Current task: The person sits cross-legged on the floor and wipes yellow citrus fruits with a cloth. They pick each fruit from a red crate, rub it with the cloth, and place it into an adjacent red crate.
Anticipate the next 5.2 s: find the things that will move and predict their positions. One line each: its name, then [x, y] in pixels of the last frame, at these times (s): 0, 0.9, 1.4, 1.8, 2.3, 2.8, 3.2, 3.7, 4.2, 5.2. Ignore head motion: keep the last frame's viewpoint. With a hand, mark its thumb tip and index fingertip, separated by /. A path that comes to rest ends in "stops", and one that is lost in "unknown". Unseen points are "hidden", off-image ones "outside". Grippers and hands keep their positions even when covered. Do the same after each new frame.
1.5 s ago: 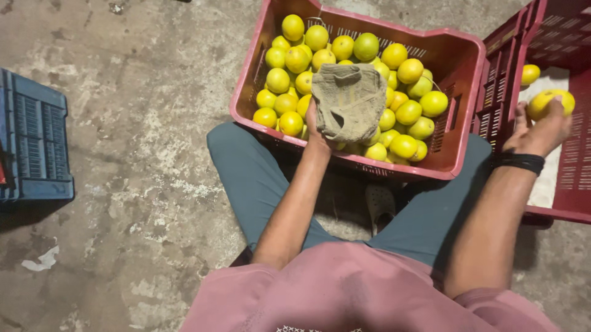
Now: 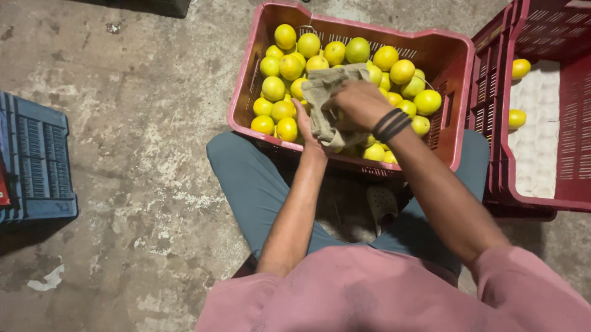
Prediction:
grey-beige cloth: [331, 103] [337, 112] [334, 115] [331, 115] [329, 112] [337, 111] [335, 114] [335, 108] [333, 109] [331, 105]
yellow citrus fruit: hidden [346, 96] [335, 112] [335, 103] [335, 99] [335, 111] [340, 101] [346, 107] [337, 111] [337, 103]
left hand: [293, 99]/[326, 86] [299, 97]/[329, 82] [304, 99]/[325, 85] [307, 97]/[329, 85] [309, 97]/[329, 84] [315, 94]/[334, 84] [317, 92]/[337, 83] [315, 92]/[338, 82] [310, 100]/[330, 89] [311, 94]/[332, 84]
right hand: [336, 124]/[325, 109] [346, 89]/[352, 76] [334, 116]/[342, 97] [334, 120]/[335, 93] [333, 110]/[342, 83] [342, 127]/[337, 97] [335, 118]/[343, 85] [354, 105]/[354, 88] [332, 116]/[338, 91] [334, 119]/[342, 87]

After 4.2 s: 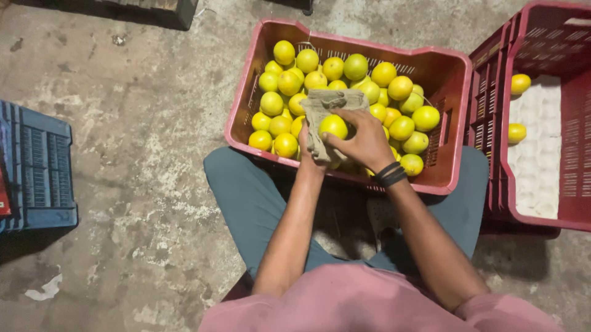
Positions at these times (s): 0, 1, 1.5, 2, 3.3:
yellow citrus fruit: [333, 128] [334, 121] [336, 104] [336, 110] [340, 110]
right hand: [328, 133]/[334, 109] [330, 137]/[338, 105] [343, 120]/[348, 95] [338, 126]/[348, 97] [339, 130]/[348, 97]

